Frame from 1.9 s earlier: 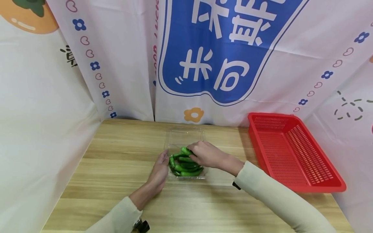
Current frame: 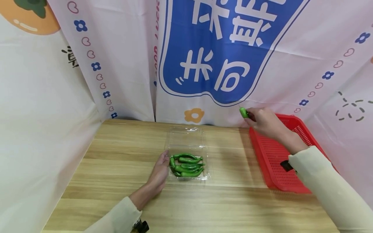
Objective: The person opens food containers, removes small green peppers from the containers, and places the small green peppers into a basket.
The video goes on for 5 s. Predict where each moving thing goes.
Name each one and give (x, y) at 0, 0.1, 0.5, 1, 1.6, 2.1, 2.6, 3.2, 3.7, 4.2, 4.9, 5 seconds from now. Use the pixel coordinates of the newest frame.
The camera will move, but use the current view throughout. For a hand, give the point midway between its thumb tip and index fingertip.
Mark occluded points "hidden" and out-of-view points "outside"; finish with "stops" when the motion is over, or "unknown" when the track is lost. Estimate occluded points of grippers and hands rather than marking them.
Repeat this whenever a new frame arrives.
small green pepper: (245, 115) (249, 113) (258, 112) (267, 117) (273, 130) (270, 139) (266, 143) (264, 146) stops
right hand: (239, 119) (243, 118) (252, 117) (262, 122) (265, 130) (263, 139) (259, 143) (258, 145) (256, 145) unknown

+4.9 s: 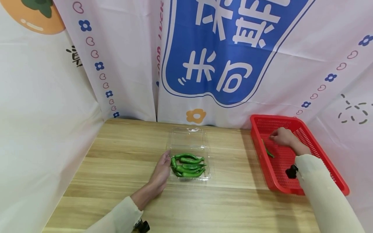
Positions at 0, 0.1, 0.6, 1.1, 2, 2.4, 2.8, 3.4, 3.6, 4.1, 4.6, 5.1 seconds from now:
small green pepper: (188, 170) (188, 170) (188, 170) (188, 170) (188, 170) (188, 170) (188, 170) (188, 170) (188, 170) (181, 169) (180, 168) (182, 165)
right hand: (264, 137) (265, 135) (262, 129) (248, 129) (220, 136) (207, 147) (196, 154) (181, 165) (179, 168) (177, 172) (176, 171) (177, 168)

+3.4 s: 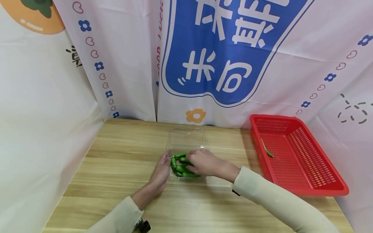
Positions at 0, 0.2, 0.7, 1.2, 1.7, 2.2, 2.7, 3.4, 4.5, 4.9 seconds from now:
small green pepper: (183, 170) (183, 170) (181, 168) (180, 167) (182, 164) (182, 160) (188, 153) (205, 140) (241, 123) (253, 122)
right hand: (181, 165) (179, 167) (176, 171) (176, 170) (177, 168) (177, 163) (182, 157) (198, 145) (234, 129) (246, 123)

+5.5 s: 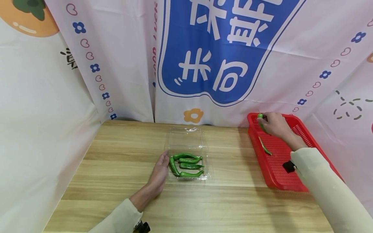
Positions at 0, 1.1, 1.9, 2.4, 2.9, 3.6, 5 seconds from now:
small green pepper: (262, 123) (268, 138) (266, 144) stops
right hand: (254, 120) (260, 134) (258, 139) stops

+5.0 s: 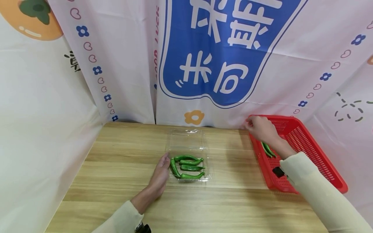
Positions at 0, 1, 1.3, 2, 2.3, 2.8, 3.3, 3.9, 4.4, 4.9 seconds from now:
small green pepper: (192, 176) (192, 176) (192, 176) (192, 176) (192, 176) (187, 175) (186, 174) (185, 171) (186, 168) (193, 160)
right hand: (240, 125) (208, 142) (201, 151) (189, 170) (187, 174) (184, 177) (184, 175) (182, 174) (183, 171) (189, 164)

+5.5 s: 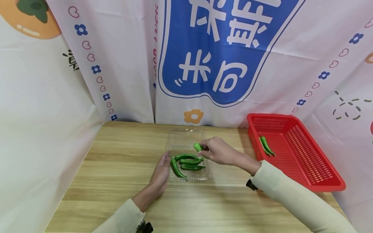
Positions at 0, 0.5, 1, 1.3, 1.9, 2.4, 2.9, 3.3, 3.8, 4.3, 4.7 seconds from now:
small green pepper: (199, 150) (208, 143) (219, 134) (226, 129) (242, 121) (256, 123) (266, 124) (271, 130) (273, 139) (272, 145) (271, 147)
right hand: (195, 154) (203, 147) (214, 140) (220, 134) (236, 127) (249, 123) (258, 123) (264, 129) (266, 136) (265, 141) (263, 143)

